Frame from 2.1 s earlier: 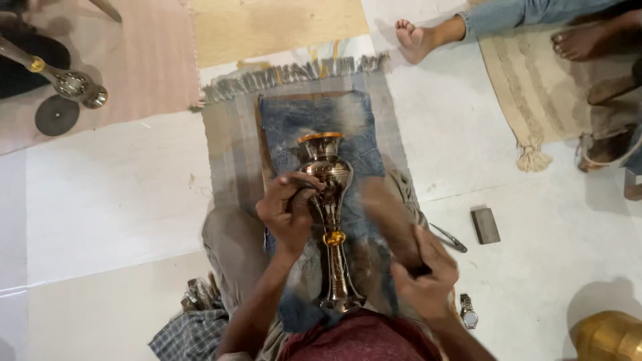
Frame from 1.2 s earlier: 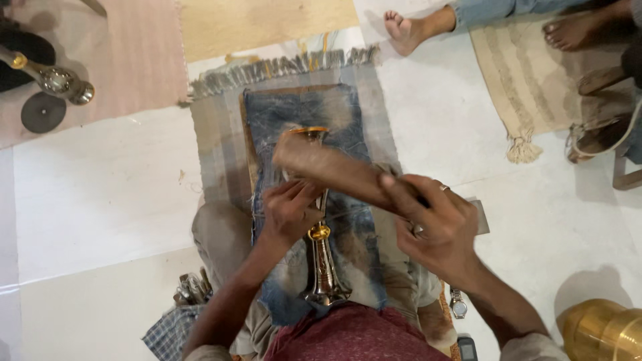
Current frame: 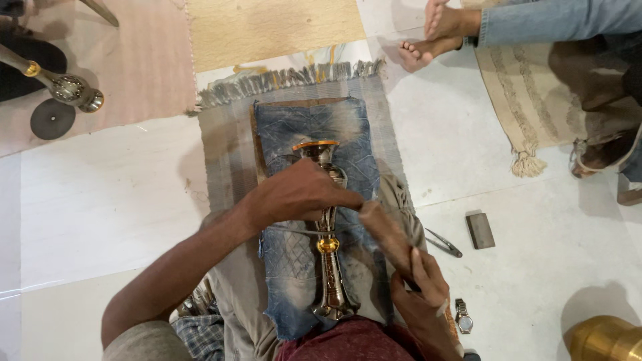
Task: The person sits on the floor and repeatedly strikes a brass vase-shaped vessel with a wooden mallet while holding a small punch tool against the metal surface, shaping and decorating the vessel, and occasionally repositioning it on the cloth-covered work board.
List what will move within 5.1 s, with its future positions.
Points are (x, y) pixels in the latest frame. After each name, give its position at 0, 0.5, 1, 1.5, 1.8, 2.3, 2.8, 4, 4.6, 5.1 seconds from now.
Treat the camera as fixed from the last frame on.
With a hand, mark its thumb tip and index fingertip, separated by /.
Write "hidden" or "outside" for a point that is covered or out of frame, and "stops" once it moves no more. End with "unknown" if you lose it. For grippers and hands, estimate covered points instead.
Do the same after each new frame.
long wooden mallet: (397, 251) (414, 213) (373, 199) (362, 205) (366, 191) (371, 176) (384, 190) (400, 197) (361, 173) (348, 183)
small metal punch: (351, 205) (332, 195) (323, 190) (314, 185) (309, 182) (321, 180) (332, 178) hidden hidden hidden
left hand: (342, 193)/(365, 202) (321, 201)/(335, 188) (311, 210)/(319, 201) (299, 196)/(303, 186) (297, 187)/(307, 171) (304, 199)/(316, 175) (322, 192)/(333, 176) (311, 192)/(327, 176) (297, 194)/(302, 179) (289, 196)/(290, 183)
right hand: (399, 270)/(411, 248) (426, 244)/(440, 206) (411, 219)/(374, 190) (406, 226)/(369, 192) (402, 225)/(381, 177) (413, 203)/(356, 168) (411, 233)/(406, 186) (432, 234)/(417, 190) (399, 189)/(332, 160) (389, 205)/(329, 166)

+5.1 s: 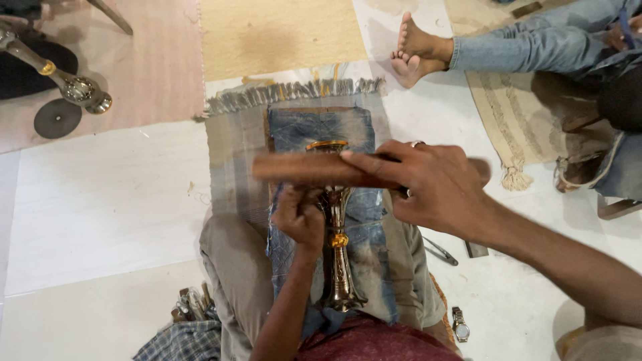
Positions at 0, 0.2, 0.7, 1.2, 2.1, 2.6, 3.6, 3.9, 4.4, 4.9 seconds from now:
long wooden mallet: (366, 169) (354, 154) (336, 139) (359, 127) (399, 175) (425, 160) (333, 137) (354, 148) (342, 130) (359, 129)
small metal punch: hidden (304, 171) (308, 172) (318, 174) (334, 160) (335, 166) (308, 173) (308, 173) (308, 173) (311, 158)
left hand: (303, 188)/(306, 175) (310, 179)/(298, 166) (306, 175)/(294, 163) (311, 169)/(313, 159) (322, 173)/(335, 152) (322, 175)/(336, 163) (307, 183)/(305, 170) (305, 178)/(305, 172) (305, 178)/(300, 160) (313, 168)/(323, 157)
right hand: (402, 192)/(350, 152) (401, 192)/(365, 138) (380, 161)/(318, 119) (396, 145)/(330, 109) (429, 213)/(411, 165) (438, 198)/(444, 148) (374, 149)/(300, 115) (383, 163)/(308, 148) (370, 141)/(304, 128) (405, 153)/(361, 113)

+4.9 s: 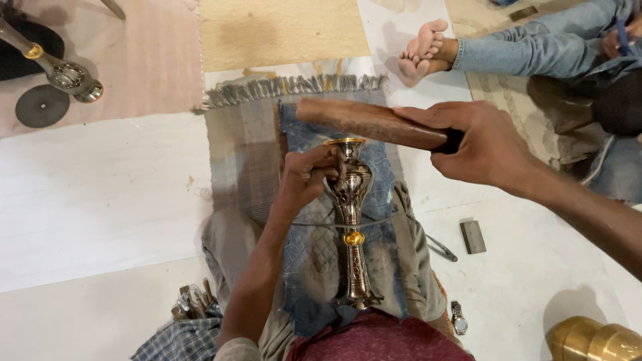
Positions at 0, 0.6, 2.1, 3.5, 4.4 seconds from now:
long wooden mallet: (391, 126) (378, 117) (320, 112) (369, 343) (418, 243)
small metal punch: (332, 154) (322, 169) (312, 167) (322, 222) (395, 182)
left hand: (333, 164)/(345, 153) (318, 178)/(319, 164) (320, 172)/(309, 157) (330, 232)/(323, 218) (374, 178)/(408, 175)
right hand: (436, 152)/(396, 109) (401, 138)/(338, 121) (334, 134)/(268, 96) (375, 323)/(368, 300) (411, 275)/(426, 243)

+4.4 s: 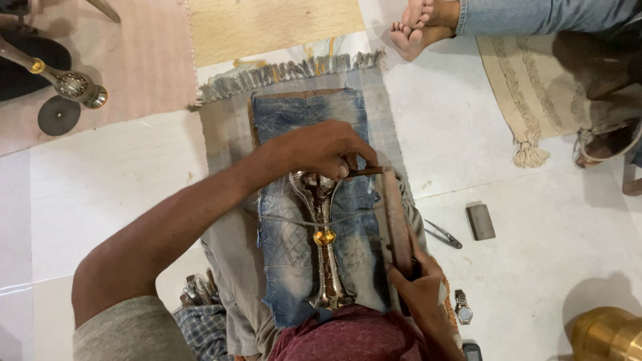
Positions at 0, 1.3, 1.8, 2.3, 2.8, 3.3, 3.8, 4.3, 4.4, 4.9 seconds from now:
long wooden mallet: (399, 233) (420, 151) (385, 145) (408, 151) (405, 217) (425, 191) (407, 146) (382, 143) (348, 142) (375, 150)
small metal punch: (361, 172) (337, 154) (313, 164) (336, 159) (349, 164) (347, 165) (325, 159) (303, 179) (303, 178) (313, 168)
left hand: (338, 170)/(374, 163) (318, 174)/(339, 148) (309, 176)/(309, 154) (316, 173)/(332, 153) (329, 168)/(362, 156) (327, 170)/(353, 157) (314, 174)/(325, 153) (300, 186)/(300, 171) (299, 187)/(305, 177) (302, 178)/(309, 160)
right hand: (390, 266)/(408, 233) (436, 205)/(429, 149) (421, 168)/(375, 121) (432, 193)/(423, 140) (400, 256)/(413, 215) (420, 233)/(431, 190) (436, 193)/(421, 137) (414, 163)/(336, 128) (398, 162)/(328, 125) (425, 173)/(381, 132)

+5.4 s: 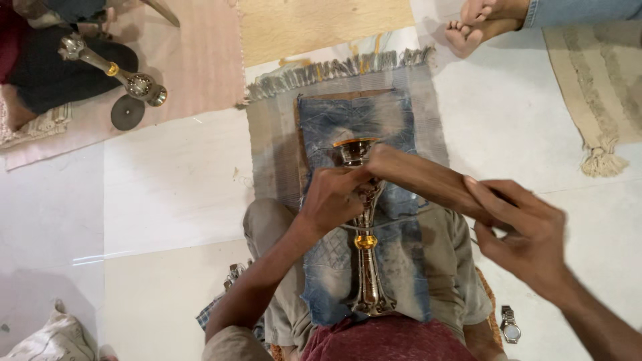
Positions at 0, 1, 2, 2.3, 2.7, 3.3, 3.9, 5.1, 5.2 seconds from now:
long wooden mallet: (451, 191) (443, 240) (445, 183) (441, 161) (439, 166) (416, 187) (434, 202) (455, 251) (437, 230)
small metal punch: (365, 178) (369, 166) (371, 171) (354, 173) (344, 185) hidden hidden (356, 174) (358, 173)
left hand: (363, 185)/(379, 173) (357, 176)/(375, 159) (359, 182)/(376, 163) (341, 172)/(355, 163) (339, 191)/(343, 177) (344, 194)/(348, 187) (356, 195)/(367, 188) (347, 181)/(359, 165) (344, 184)/(362, 165)
right hand: (476, 222)/(474, 171) (431, 276)/(452, 236) (478, 215)/(463, 166) (482, 203)/(456, 141) (463, 181)/(383, 151) (447, 202)/(382, 170) (471, 225)/(452, 190) (423, 276)/(437, 258) (423, 257)/(437, 229)

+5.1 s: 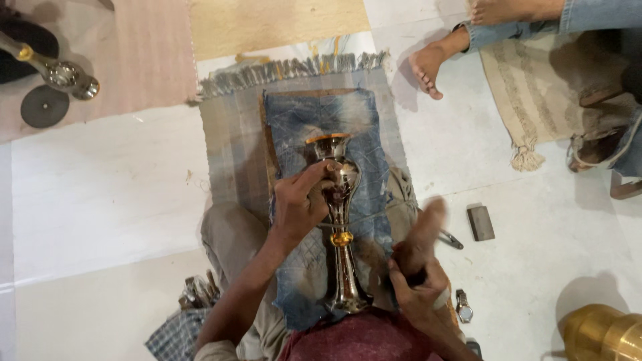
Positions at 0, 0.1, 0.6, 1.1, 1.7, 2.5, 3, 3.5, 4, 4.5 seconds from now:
long wooden mallet: (421, 241) (406, 222) (412, 173) (425, 172) (419, 180) (383, 193) (421, 198) (441, 255) (427, 245) (381, 192)
small metal punch: (332, 169) (332, 169) (336, 178) hidden hidden hidden hidden (361, 207) (309, 177) (316, 191)
left hand: (322, 176)/(335, 160) (318, 180)/(337, 160) (318, 187)/(335, 170) (313, 196)/(320, 179) (313, 202)/(314, 192) (318, 200)/(318, 192) (324, 200)/(334, 197) (346, 194)/(363, 200) (320, 177)/(322, 168) (308, 191)/(318, 179)
right hand: (393, 267)/(406, 249) (394, 248)/(405, 221) (446, 210)/(428, 169) (440, 193)/(371, 156) (422, 192)/(354, 168) (417, 202)/(347, 183) (438, 213)/(413, 182) (418, 249)/(430, 233) (407, 262)/(435, 236) (407, 221)/(400, 182)

